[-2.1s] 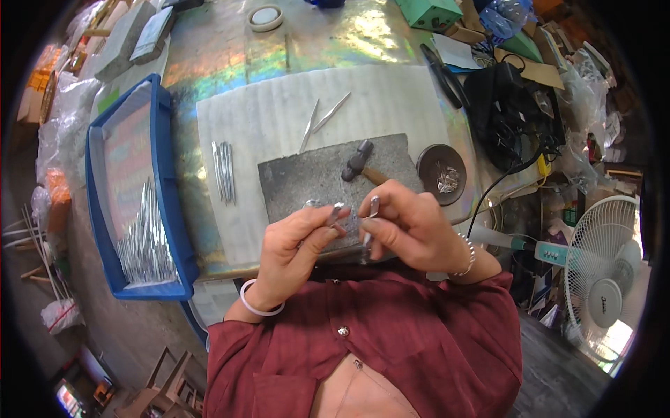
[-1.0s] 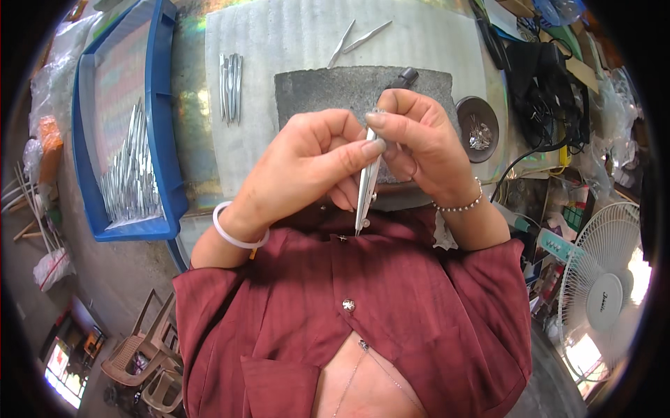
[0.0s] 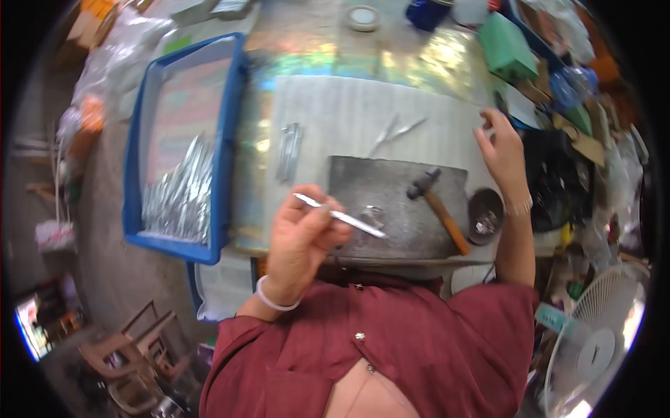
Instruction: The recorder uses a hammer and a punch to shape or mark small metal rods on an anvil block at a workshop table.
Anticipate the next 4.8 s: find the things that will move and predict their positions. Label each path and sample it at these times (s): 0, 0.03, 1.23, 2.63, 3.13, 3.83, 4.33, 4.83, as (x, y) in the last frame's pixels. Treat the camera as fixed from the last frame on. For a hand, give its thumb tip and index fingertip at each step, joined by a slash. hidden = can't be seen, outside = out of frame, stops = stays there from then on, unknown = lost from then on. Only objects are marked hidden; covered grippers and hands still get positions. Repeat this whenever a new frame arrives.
ball-peen hammer with wooden handle: (438, 207) (438, 207) (438, 207) (438, 207) (432, 197) (508, 209) (503, 208) (492, 210)
slim silver metal rod: (340, 216) (347, 216) (354, 246) (264, 175) hidden hidden hidden hidden
slim silver metal rod: (384, 136) (384, 136) (384, 136) (384, 136) (384, 136) (349, 118) (336, 199) (330, 219)
left hand: (320, 208)/(320, 195) (326, 209)/(327, 198) (354, 259)/(351, 254) (260, 159)/(264, 154) (343, 124)/(336, 116) (349, 107)/(340, 96) (321, 208)/(322, 204) (330, 220)/(335, 211)
right hand: (481, 135)/(483, 122) (471, 151)/(471, 130) (354, 229)/(352, 231) (408, 228)/(411, 200) (437, 221)/(444, 195) (494, 220)/(497, 211) (497, 212)/(502, 206) (486, 212)/(494, 208)

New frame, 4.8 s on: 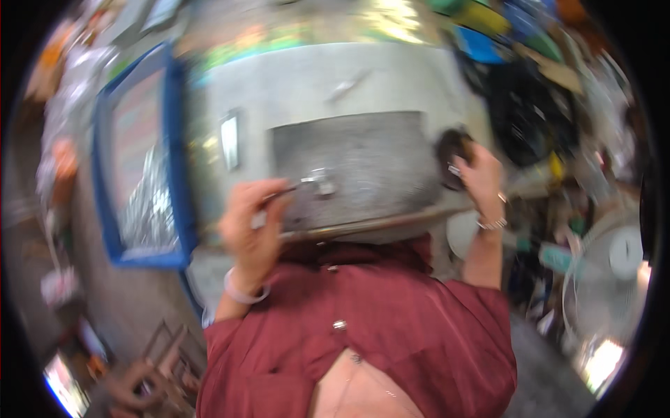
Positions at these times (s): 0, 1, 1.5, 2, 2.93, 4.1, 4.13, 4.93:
ball-peen hammer with wooden handle: (468, 155) (492, 144) (491, 150) (455, 162) (384, 191) (388, 179) (388, 180) (337, 229)
slim silver metal rod: (278, 194) (280, 178) (274, 189) (318, 187) (320, 189) (285, 191) (285, 191) (317, 200)
left hand: (282, 196)/(281, 184) (307, 201)/(302, 184) (296, 206)/(302, 196) (328, 198)/(339, 193) (316, 189)/(331, 186) (314, 191)/(319, 186) (314, 191)/(320, 185) (336, 210)/(339, 191)
right hand: (462, 158)/(470, 153) (481, 153)/(482, 152) (474, 151)/(472, 150) (437, 175)/(439, 175) (350, 207)/(356, 193) (366, 197)/(368, 181) (366, 197)/(369, 181) (339, 234)/(332, 218)

